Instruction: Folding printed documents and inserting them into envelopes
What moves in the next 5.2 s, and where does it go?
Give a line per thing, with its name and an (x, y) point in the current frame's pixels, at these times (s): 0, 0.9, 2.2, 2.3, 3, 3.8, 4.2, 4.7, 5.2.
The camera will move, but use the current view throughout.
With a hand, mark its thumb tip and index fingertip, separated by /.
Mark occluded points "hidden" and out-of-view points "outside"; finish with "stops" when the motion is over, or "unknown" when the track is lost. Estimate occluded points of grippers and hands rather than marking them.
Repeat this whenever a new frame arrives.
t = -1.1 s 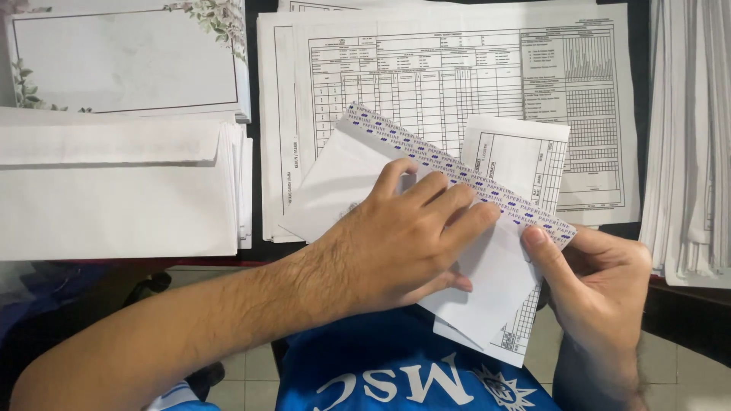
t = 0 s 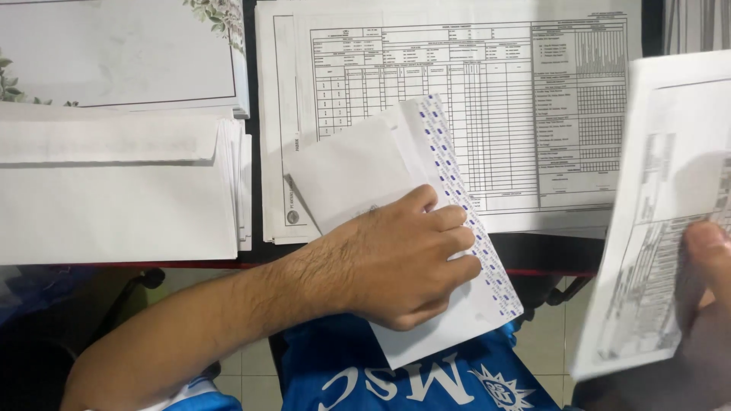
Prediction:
white envelope: (402, 234) (415, 224) (419, 191) (422, 185) (391, 216) (478, 220) (184, 226) (79, 196) (38, 201)
folded printed document: (668, 217) (481, 208) hidden hidden hidden hidden hidden hidden hidden
left hand: (455, 293)/(449, 269) (483, 290)/(454, 278) (489, 240)/(464, 253) (491, 233)/(467, 244) (493, 252)/(482, 178) (496, 188)/(580, 238) (234, 260)/(205, 169) (157, 300)/(47, 102) (19, 287)/outside
right hand: (678, 232)/(668, 237) (501, 201)/(516, 138) (551, 235)/(578, 127) (531, 259)/(553, 143) (475, 256)/(475, 226) (590, 243)/(609, 221) (440, 243)/(459, 150) (147, 299)/(87, 202) (141, 279)/(80, 178)

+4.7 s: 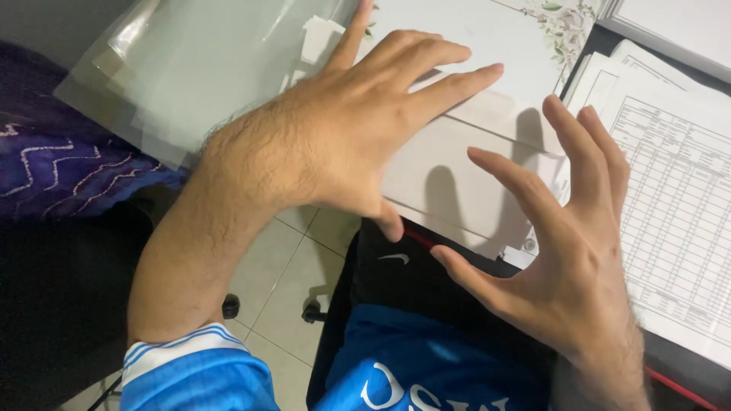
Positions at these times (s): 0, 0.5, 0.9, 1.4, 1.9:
white envelope: (440, 143) (408, 130) (397, 128) stops
left hand: (393, 248)/(492, 67) (306, 179)/(372, 22) (434, 180)/(431, 29) (411, 139)/(430, 54) (413, 146)/(430, 57)
right hand: (435, 249)/(479, 156) (421, 228)/(467, 133) (414, 219)/(453, 135) (375, 221)/(416, 119) (398, 238)/(425, 149)

